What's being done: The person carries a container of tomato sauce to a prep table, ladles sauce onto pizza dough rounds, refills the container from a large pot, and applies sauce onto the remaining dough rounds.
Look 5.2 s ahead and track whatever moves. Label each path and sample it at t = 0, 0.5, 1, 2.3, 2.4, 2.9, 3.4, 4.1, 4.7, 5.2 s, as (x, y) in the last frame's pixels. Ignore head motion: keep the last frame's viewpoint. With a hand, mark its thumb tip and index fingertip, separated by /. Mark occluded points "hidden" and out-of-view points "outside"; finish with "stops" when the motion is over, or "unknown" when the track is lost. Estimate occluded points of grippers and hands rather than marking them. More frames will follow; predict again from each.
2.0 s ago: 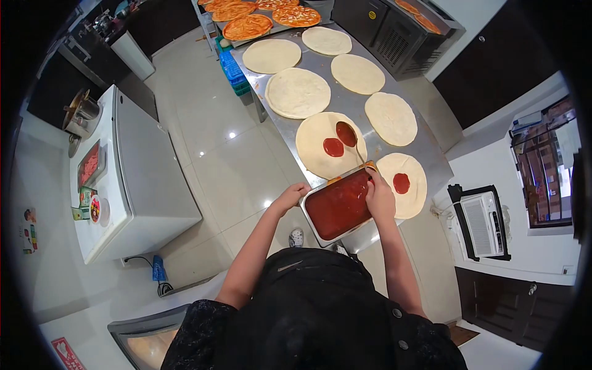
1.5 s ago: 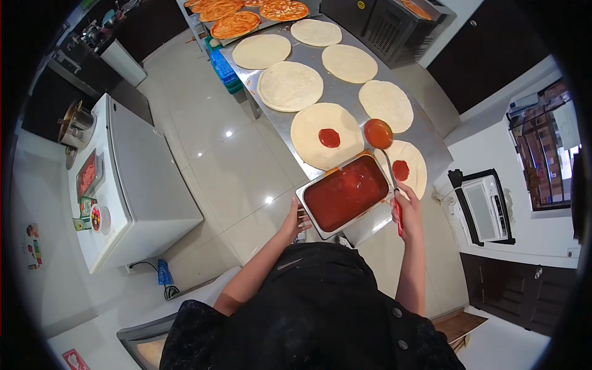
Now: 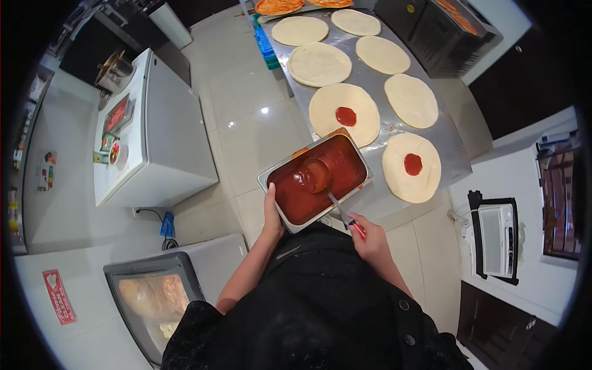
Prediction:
rectangular steel sauce container: (315, 180) (265, 137) (237, 101) (262, 29) (261, 27) (257, 24) (257, 25) (270, 27) stops
ladle with red handle: (331, 197) (285, 151) (245, 112) (318, 43) (320, 47) (312, 49) (308, 43) (283, 29) (279, 28) (261, 30)
left hand: (271, 184)/(287, 179) (223, 146)/(240, 141) (203, 106)/(218, 106) (232, 25)/(244, 31) (233, 23)/(244, 29) (229, 19)/(240, 25) (231, 19)/(241, 25) (244, 20)/(255, 26) (244, 23)/(254, 29) (243, 23)/(251, 30)
right hand: (357, 225)/(354, 213) (308, 179)/(305, 170) (261, 134)/(263, 126) (314, 57)/(318, 55) (314, 62)/(319, 57) (302, 68)/(308, 57) (296, 52)/(304, 53) (280, 40)/(285, 36) (279, 41)/(283, 38) (269, 39)/(271, 35)

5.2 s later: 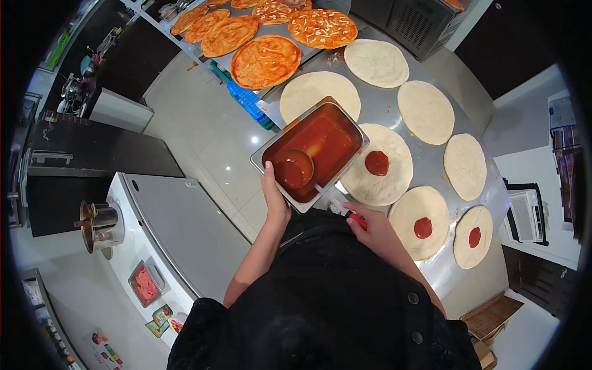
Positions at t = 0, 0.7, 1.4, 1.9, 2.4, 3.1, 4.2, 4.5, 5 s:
rectangular steel sauce container: (310, 154) (271, 122) (249, 111) (242, 109) (241, 107) (224, 109) (226, 105) (234, 102) (233, 102)
ladle with red handle: (322, 191) (305, 142) (291, 119) (285, 116) (284, 112) (325, 112) (298, 106) (259, 100) (255, 116)
left hand: (266, 163)/(278, 159) (227, 122)/(246, 119) (207, 113)/(226, 111) (201, 110)/(222, 108) (200, 109)/(220, 108) (183, 117)/(202, 115) (187, 112)/(205, 109) (194, 109)/(213, 106) (195, 110)/(213, 107)
right hand: (353, 219)/(347, 203) (319, 179)/(320, 165) (295, 157)/(301, 143) (292, 151)/(297, 137) (290, 143)/(294, 131) (331, 139)/(333, 125) (304, 140)/(308, 125) (271, 133)/(271, 119) (268, 147)/(268, 135)

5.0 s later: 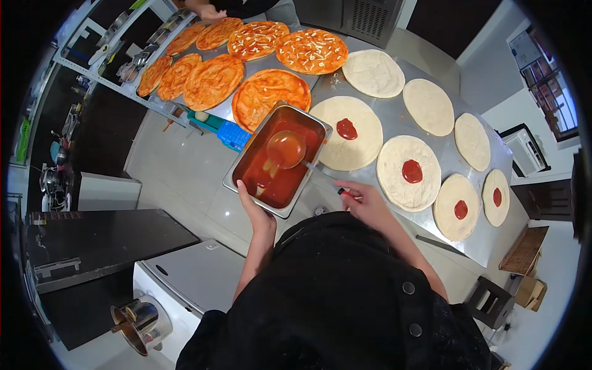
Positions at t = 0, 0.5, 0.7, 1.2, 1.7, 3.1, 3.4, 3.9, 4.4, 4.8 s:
rectangular steel sauce container: (278, 159) (272, 165) (266, 170) (262, 169) (304, 149) (447, 112) (443, 117) stops
ladle with red handle: (314, 170) (365, 139) (369, 133) (370, 144) (366, 147) (464, 137) (488, 146) (493, 155) (493, 153) (496, 157)
left hand: (238, 181)/(251, 170) (233, 188)/(245, 176) (227, 194)/(239, 181) (222, 196)/(234, 183) (256, 165)/(270, 153) (425, 103)/(424, 104) (421, 107)/(420, 109) (426, 108)/(421, 108) unknown
right hand: (344, 199)/(335, 186) (379, 171)/(378, 155) (381, 169)/(382, 153) (382, 175)/(381, 161) (392, 179)/(389, 161) (473, 166)/(469, 156) (494, 169)/(490, 161) (491, 174)/(494, 166) stops

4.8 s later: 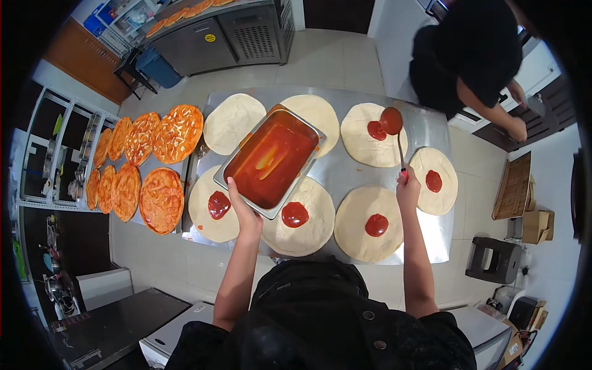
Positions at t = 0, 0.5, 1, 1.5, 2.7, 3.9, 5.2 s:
rectangular steel sauce container: (270, 161) (267, 163) (266, 160) (277, 164) (255, 174) (240, 174) (211, 198)
ladle with red handle: (400, 146) (397, 146) (395, 149) (359, 158) (271, 213) (297, 166) (316, 133)
right hand: (402, 174)/(404, 163) (402, 176)/(404, 164) (400, 178)/(402, 166) (376, 192)/(374, 181) (300, 239)/(295, 229) (319, 194)/(317, 185) (332, 156)/(330, 144)

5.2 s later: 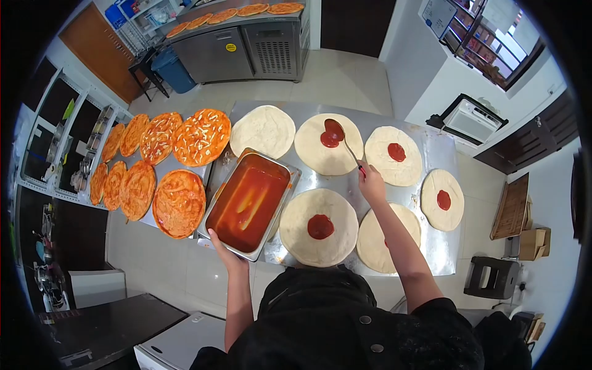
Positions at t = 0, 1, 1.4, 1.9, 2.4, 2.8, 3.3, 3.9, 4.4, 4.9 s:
rectangular steel sauce container: (249, 203) (257, 195) (257, 196) (253, 211) (245, 202) (238, 203) (224, 206) (215, 204) (208, 200) (205, 201)
ladle with red handle: (349, 150) (344, 164) (322, 183) (287, 226) (269, 240) (265, 220) (261, 207) (248, 206) (253, 191) (219, 227)
left hand: (208, 229)/(219, 217) (210, 217)/(223, 203) (211, 213)/(225, 199) (209, 223)/(223, 211) (209, 220)/(216, 211) (202, 224)/(214, 212) (191, 231)/(203, 216) (180, 225)/(196, 211) (173, 218)/(188, 206) (173, 220)/(184, 208)
right hand: (363, 173)/(361, 162) (365, 184)/(356, 178) (350, 210)/(342, 194) (323, 238)/(312, 230) (299, 256)/(294, 251) (293, 246)/(288, 239) (289, 231)/(282, 220) (273, 224)/(268, 218) (279, 211)/(275, 199) (245, 250)/(241, 242)

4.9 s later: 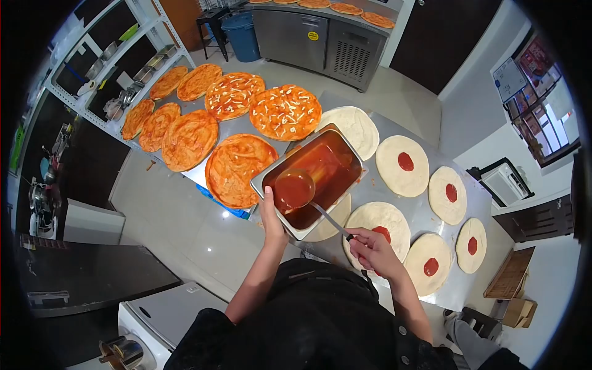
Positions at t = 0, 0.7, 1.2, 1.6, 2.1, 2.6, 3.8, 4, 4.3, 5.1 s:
rectangular steel sauce container: (309, 181) (295, 180) (279, 185) (272, 191) (267, 193) (265, 194) (273, 194) (274, 200) (275, 210) (270, 312)
ladle with red handle: (325, 214) (333, 197) (373, 152) (366, 145) (364, 137) (360, 144) (367, 137) (367, 139) (372, 139) (393, 165)
left hand: (264, 188)/(275, 179) (250, 189)/(264, 179) (234, 198)/(247, 189) (226, 210)/(241, 198) (223, 211)/(238, 200) stops
right hand: (351, 244)/(343, 235) (357, 229)/(350, 219) (388, 174)/(384, 168) (374, 166)/(374, 157) (372, 163)/(373, 151) (372, 174)/(370, 154) (375, 170)/(376, 150) (375, 171)/(376, 151) (378, 167)/(378, 153) (403, 170)/(400, 173)

